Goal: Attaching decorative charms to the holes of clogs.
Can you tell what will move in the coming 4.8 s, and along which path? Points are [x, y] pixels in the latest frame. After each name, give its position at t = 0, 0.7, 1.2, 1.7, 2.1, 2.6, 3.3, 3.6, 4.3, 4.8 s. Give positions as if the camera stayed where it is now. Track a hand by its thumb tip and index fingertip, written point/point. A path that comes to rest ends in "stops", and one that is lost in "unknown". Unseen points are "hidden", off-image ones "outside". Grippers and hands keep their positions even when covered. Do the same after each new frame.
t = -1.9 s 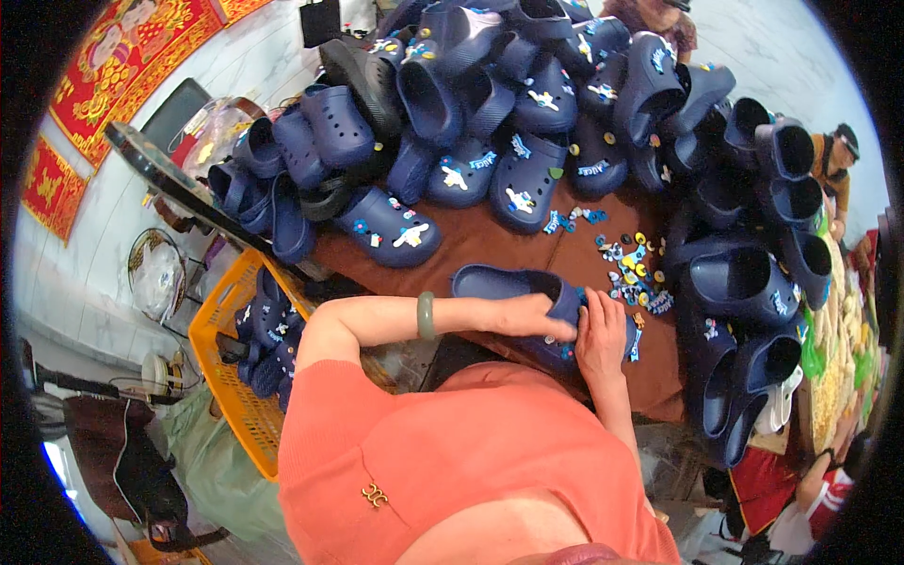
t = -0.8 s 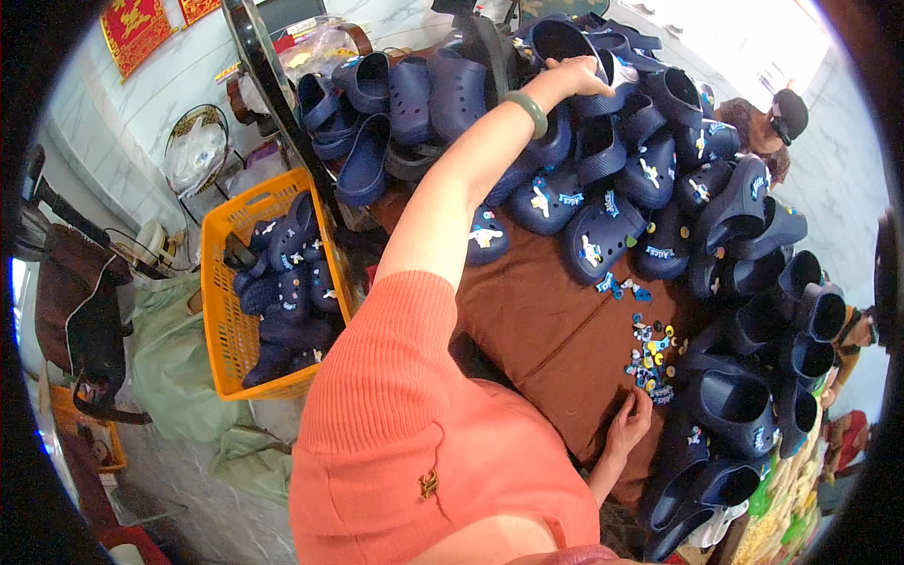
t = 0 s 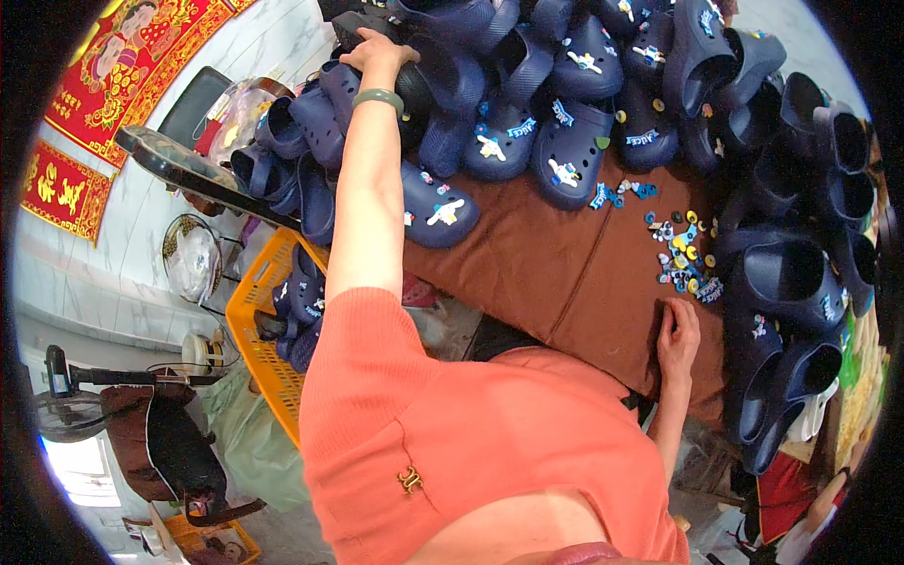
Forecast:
black clog: [384, 59] [385, 65] outside [596, 278] [584, 288] [588, 287] stops
blue Alice banner charm: hidden hidden hidden hidden hidden hidden hidden hidden [682, 282] [644, 293]
left hand: [415, 60]/[357, 29] [420, 53]/[391, 26] outside [560, 234]/[550, 231] [598, 250]/[614, 280] [604, 246]/[626, 278] stops
right hand: [671, 309]/[671, 301] [663, 315]/[665, 306] [662, 311]/[665, 302] [654, 315]/[661, 306] [675, 237]/[679, 226] [684, 230]/[688, 221] [678, 266]/[680, 262] [693, 250]/[688, 232] [676, 274]/[685, 265] [645, 327]/[653, 298]

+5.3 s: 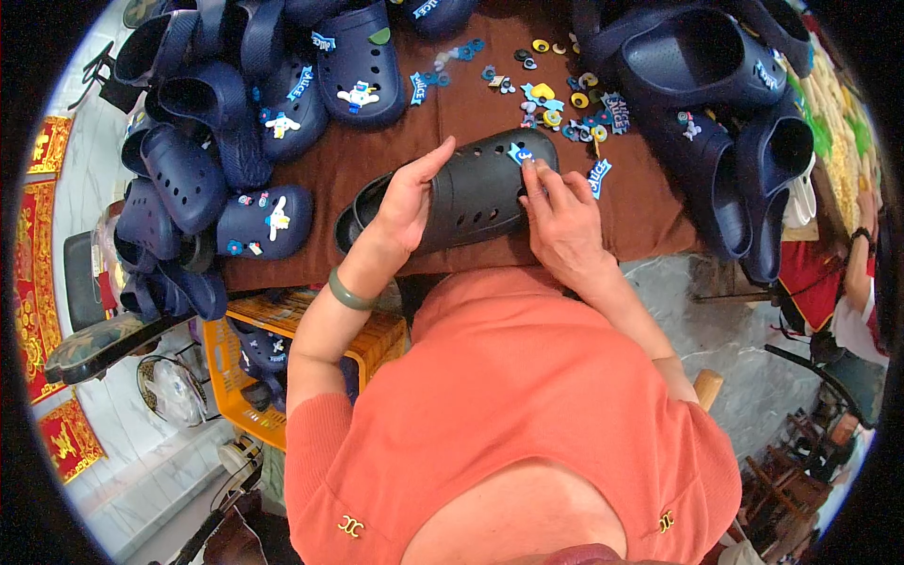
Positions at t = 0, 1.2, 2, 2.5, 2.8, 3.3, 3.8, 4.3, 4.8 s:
black clog: [453, 195] [450, 194] [448, 196] [445, 197] [444, 198] [446, 199] [441, 198] [443, 168] [442, 169]
blue Alice banner charm: [524, 160] [530, 163] [531, 162] [526, 167] [527, 167] [529, 167] [527, 147] [520, 117] [522, 118]
round yellow charm: hidden [550, 117] [536, 115] [498, 141] [497, 147] [500, 142] [502, 178] stops
left hand: [443, 139]/[488, 157] [444, 139]/[489, 154] [446, 141]/[487, 156] [447, 139]/[491, 153] [449, 138]/[490, 152] [449, 139]/[487, 155] [463, 153]/[486, 168] [453, 116]/[483, 128] [454, 118]/[483, 128]
right hand: [527, 201]/[529, 165] [565, 143]/[563, 128] [539, 119]/[535, 106] [507, 144]/[507, 134] [513, 159]/[505, 145] [511, 141]/[509, 136] [516, 177]/[513, 168] [513, 181]/[515, 172] [515, 185]/[515, 177]

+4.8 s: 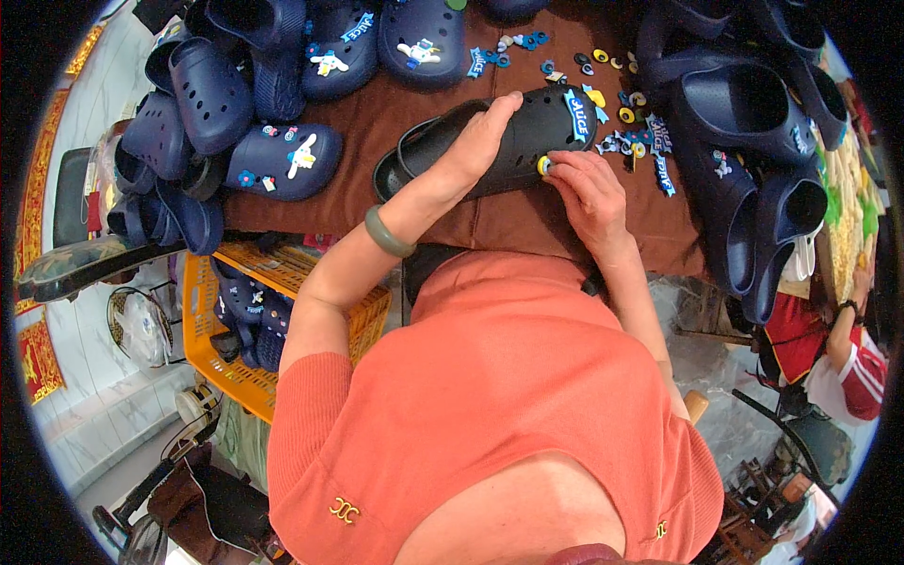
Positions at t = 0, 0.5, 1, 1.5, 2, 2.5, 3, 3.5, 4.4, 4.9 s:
blue Alice banner charm: [578, 116] [576, 115] [577, 117] [576, 115] [577, 118] [588, 138] [587, 138] [588, 137] [584, 130] [586, 129]
left hand: [515, 98]/[537, 116] [541, 164]/[552, 134] [539, 164]/[548, 134] [536, 162]/[544, 134] [538, 171]/[550, 135] [538, 181]/[554, 154] [539, 184]/[555, 156] [540, 182]/[554, 155] [543, 168]/[552, 148] [543, 156]/[551, 144]
right hand: [555, 177]/[559, 169] [557, 182]/[555, 172] [552, 178]/[554, 167] [559, 178]/[555, 161] [559, 183]/[550, 163] [564, 200]/[555, 182] [558, 193]/[561, 178] [558, 187]/[567, 173] [550, 178]/[567, 173] [645, 141]/[648, 137]

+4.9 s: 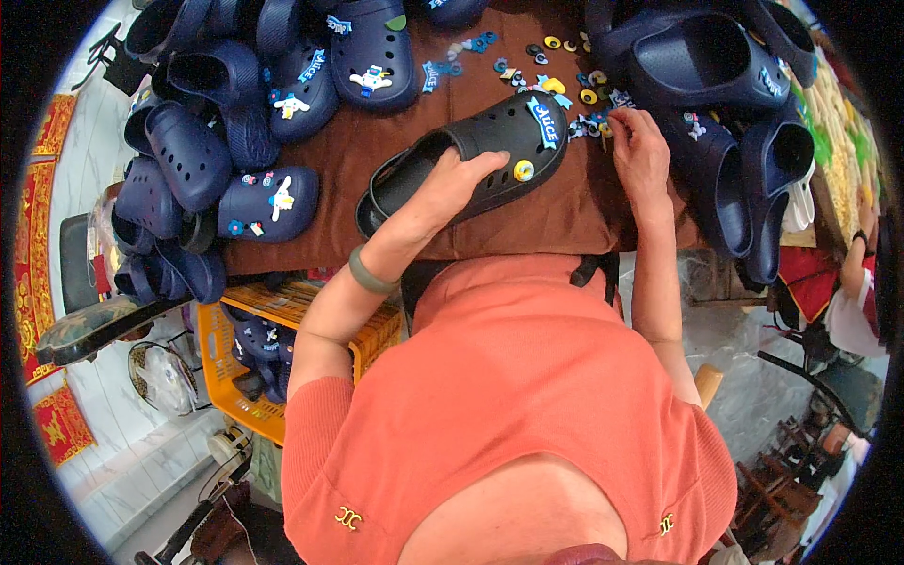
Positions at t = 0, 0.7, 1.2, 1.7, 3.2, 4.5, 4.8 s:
black clog: [466, 165] [463, 165] [461, 167] [464, 168] [466, 202] stops
blue Alice banner charm: [545, 121] [544, 123] [544, 121] [544, 122] [557, 189] stops
round yellow charm: [524, 171] [524, 169] [523, 166] [522, 164] [515, 229] stops
small white and blue charm: [600, 124] [581, 129] [492, 178] [486, 175] [478, 234] stops
round yellow charm: hidden hidden hidden hidden hidden [593, 95] [556, 128]
left hand: [507, 157]/[515, 143] [477, 115]/[513, 136] [466, 110]/[516, 145] [481, 123]/[476, 166] [490, 222]/[482, 222] stops
right hand: [612, 120]/[614, 115] [591, 141]/[588, 128] [508, 197]/[500, 183] [504, 210]/[498, 179] [574, 107]/[570, 94] [589, 99]/[595, 89] [565, 122]/[554, 116]

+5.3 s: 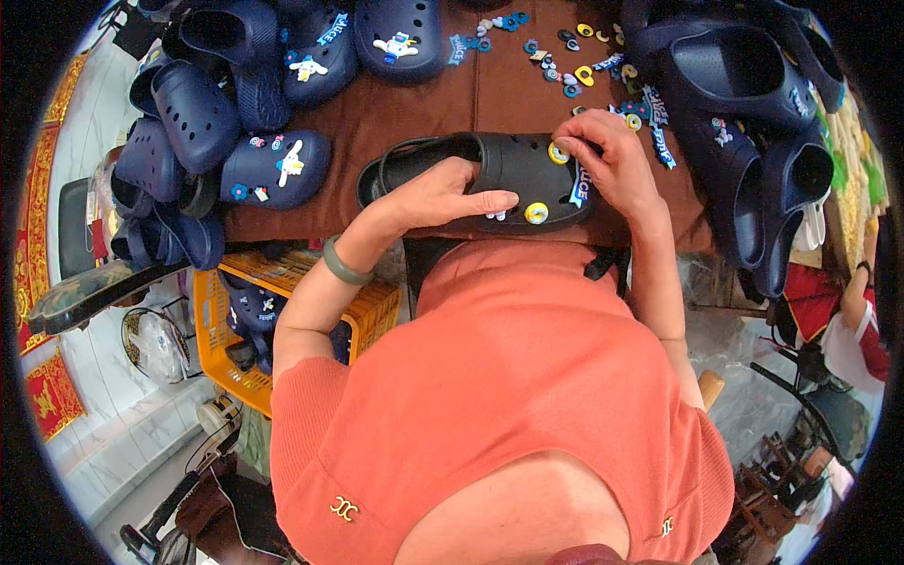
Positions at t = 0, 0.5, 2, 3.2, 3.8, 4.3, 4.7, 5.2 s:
round yellow charm: [559, 153] [558, 154] [518, 143] [517, 139] [521, 138] stops
small grey square charm: [578, 112] [578, 112] hidden [578, 112] [573, 121] [553, 145] stops
right hand: [564, 142]/[564, 139] [570, 163]/[568, 148] [534, 151]/[524, 136] [596, 112]/[598, 100] [581, 131]/[582, 118] [578, 168]/[564, 153] [562, 188]/[559, 174] [563, 148]/[568, 141]

